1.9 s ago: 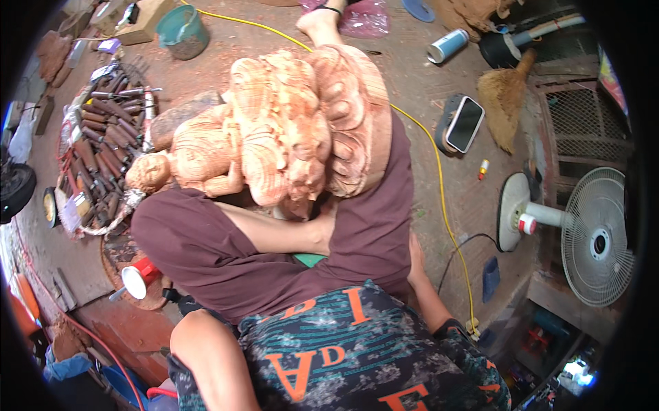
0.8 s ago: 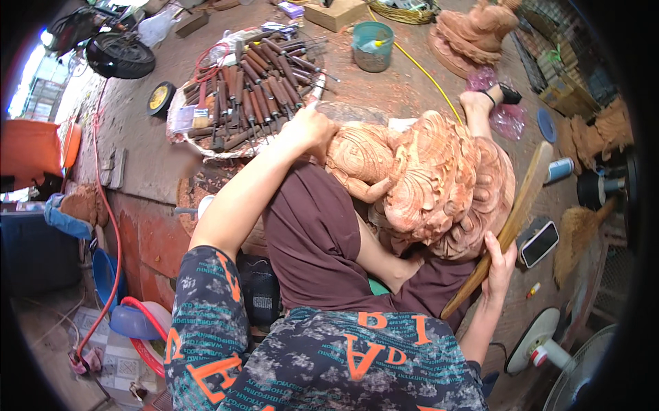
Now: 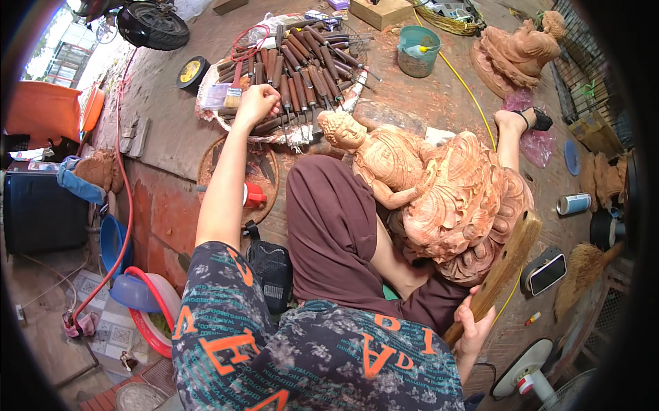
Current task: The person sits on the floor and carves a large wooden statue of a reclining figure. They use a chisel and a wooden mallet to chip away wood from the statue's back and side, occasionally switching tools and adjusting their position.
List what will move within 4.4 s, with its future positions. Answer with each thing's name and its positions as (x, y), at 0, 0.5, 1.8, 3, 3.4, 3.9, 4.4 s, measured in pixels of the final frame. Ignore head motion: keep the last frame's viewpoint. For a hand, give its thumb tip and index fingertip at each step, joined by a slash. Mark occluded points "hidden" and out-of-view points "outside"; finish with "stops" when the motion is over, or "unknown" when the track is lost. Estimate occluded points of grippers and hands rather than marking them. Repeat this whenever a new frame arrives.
flat wooden mallet with holes: (496, 277) (495, 279) (544, 347) (564, 346) (566, 336) (559, 342) (519, 371)
narrow wooden-handled chisel: hidden (285, 107) (519, 314) (538, 278) (536, 274) (529, 284) (466, 320)
left hand: (278, 97)/(278, 99) (292, 98)/(289, 101) (520, 356)/(537, 334) (555, 310)/(570, 282) (553, 306)/(566, 279) (545, 309)/(561, 287) (461, 360)/(468, 355)
right hand: (463, 306)/(475, 289) (461, 299)/(470, 287) (511, 357)/(531, 338) (539, 338)/(562, 331) (538, 337)/(560, 331) (525, 337)/(544, 332) (481, 358)/(511, 352)

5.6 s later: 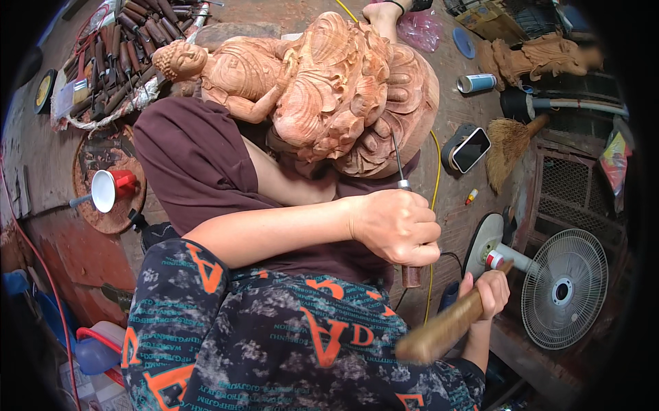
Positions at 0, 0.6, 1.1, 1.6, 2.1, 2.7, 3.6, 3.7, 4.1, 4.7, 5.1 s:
flat wooden mallet with holes: (455, 321) (458, 288) (477, 319) (472, 322) (462, 285) (496, 292) (459, 313) (438, 324) (420, 318) (435, 299) (442, 310)
narrow wooden-handled chisel: (407, 211) (411, 202) (417, 211) (414, 201) (411, 192) (412, 188) (395, 224) (391, 226) (371, 222) (387, 218) (398, 221)
left hand: (428, 252)/(409, 242) (438, 249)/(420, 240) (437, 257)/(428, 243) (439, 250)/(429, 234) (449, 224)/(427, 216) (454, 205)/(428, 206) (394, 283)/(413, 263) (388, 283)/(406, 264) (374, 268)/(376, 258) (398, 263)/(394, 252) (403, 272)/(411, 252)
right hand: (475, 270)/(484, 279) (477, 262)/(488, 268) (483, 264)/(503, 275) (478, 260)/(495, 266) (479, 256)/(497, 259) (474, 255)/(493, 253) (439, 272)/(460, 270) (437, 272)/(455, 274) (438, 274)/(443, 281) (458, 267)/(465, 273) (461, 266)/(470, 272)

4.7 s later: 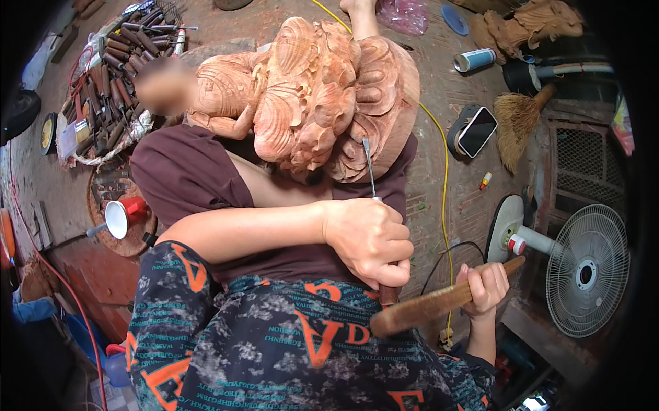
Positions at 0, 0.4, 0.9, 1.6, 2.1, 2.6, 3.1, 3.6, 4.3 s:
flat wooden mallet with holes: (443, 301) (451, 313) (477, 289) (516, 303) (526, 250) (550, 260) (544, 240) (544, 218) (543, 218)
narrow wooden-handled chisel: (380, 221) (393, 222) (419, 202) (433, 200) (444, 177) (445, 170) (441, 165) (436, 144) (432, 135)
left hand: (396, 267)/(389, 257) (401, 276)/(406, 255) (450, 259)/(446, 225) (468, 252)/(461, 218) (484, 215)/(471, 185) (491, 213)/(477, 185) (482, 194)/(466, 166) (481, 160)/(463, 140) (478, 157)/(455, 133)
right hand: (468, 265)/(473, 272) (471, 264)/(479, 271) (476, 257)/(492, 257) (477, 256)/(497, 247) (488, 244)/(507, 234) (498, 242)/(526, 225) (493, 237)/(520, 217) (492, 228)/(514, 210) (477, 228)/(505, 204)

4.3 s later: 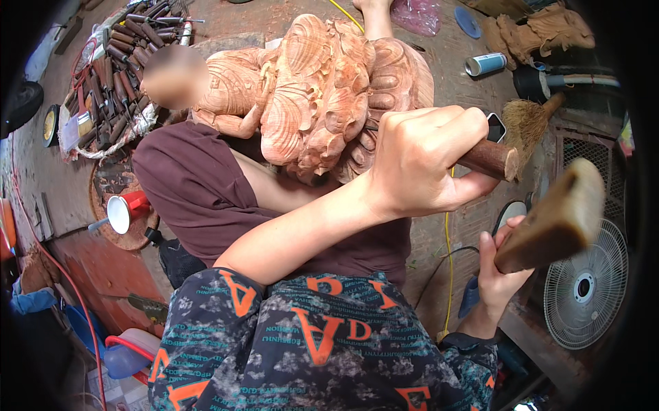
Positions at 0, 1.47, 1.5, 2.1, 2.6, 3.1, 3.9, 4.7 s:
flat wooden mallet with holes: (546, 231) (477, 178) (470, 175) (490, 169) (536, 242) (522, 224) (538, 254) (544, 261)
narrow wooden-handled chisel: (443, 147) (447, 158) (440, 150) (458, 224) (447, 170) (460, 186) (477, 165) (474, 165)
right hand: (481, 237)/(510, 215) (428, 229)/(453, 193) (425, 229)/(449, 192) (449, 217)/(464, 180) (484, 241)/(511, 222) (468, 244)/(494, 218) (488, 245)/(516, 219) (499, 238)/(526, 230)

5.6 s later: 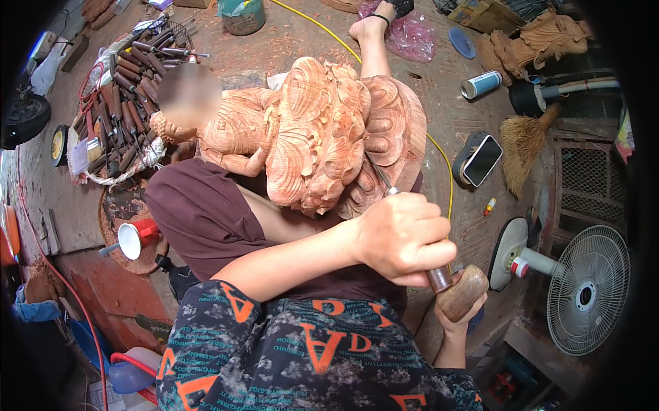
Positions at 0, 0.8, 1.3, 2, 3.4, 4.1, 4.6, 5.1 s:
flat wooden mallet with holes: (455, 300) (457, 242) (422, 181) (422, 164) (431, 174) (430, 171) (296, 247) (275, 238)
narrow wooden-handled chisel: (409, 221) (391, 282) (271, 196) (190, 116) (141, 107) hidden hidden hidden
small green plastic bucket: (242, 15) (242, 15) (242, 15) (242, 15) (242, 15) (242, 15) (236, 2) outside
left hand: (435, 280)/(427, 250) (423, 329)/(427, 303) (312, 193)/(308, 156) (231, 123)/(209, 108) (148, 103)/(142, 91) (122, 108)/(118, 107) (254, 17)/(246, 8) outside
right hand: (440, 285)/(461, 275) (419, 273)/(424, 260) (396, 202)/(412, 184) (403, 170)/(410, 147) (415, 176)/(422, 164) (400, 185)/(420, 168) (289, 265)/(292, 234) (311, 181)/(303, 159)

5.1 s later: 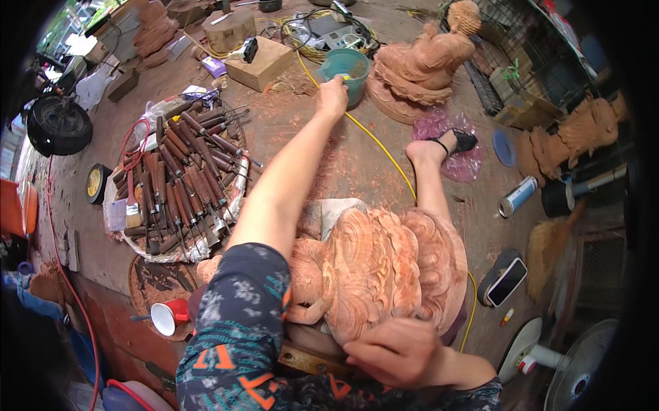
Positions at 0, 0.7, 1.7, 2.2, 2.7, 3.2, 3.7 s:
flat wooden mallet with holes: (314, 362) (314, 362) (314, 362) (314, 362) (326, 360) (404, 333) (532, 340)
wooden-handled chisel: hidden hidden hidden hidden hidden (162, 162) (483, 309)
round tray of chisels: (181, 177) (181, 183) (209, 162) (190, 166) stops
left hand: (348, 86)/(344, 81) (114, 194)/(109, 192) (149, 214)/(149, 212) (192, 177)/(193, 182) (191, 170)/(192, 170) (169, 162)/(164, 162) (483, 333)/(501, 291)
right hand: (357, 360)/(354, 349) (246, 139)/(261, 138) (283, 119)/(290, 118) (332, 218)/(329, 208) (361, 380)/(351, 361) (384, 383)/(398, 358) (503, 345)/(515, 320)

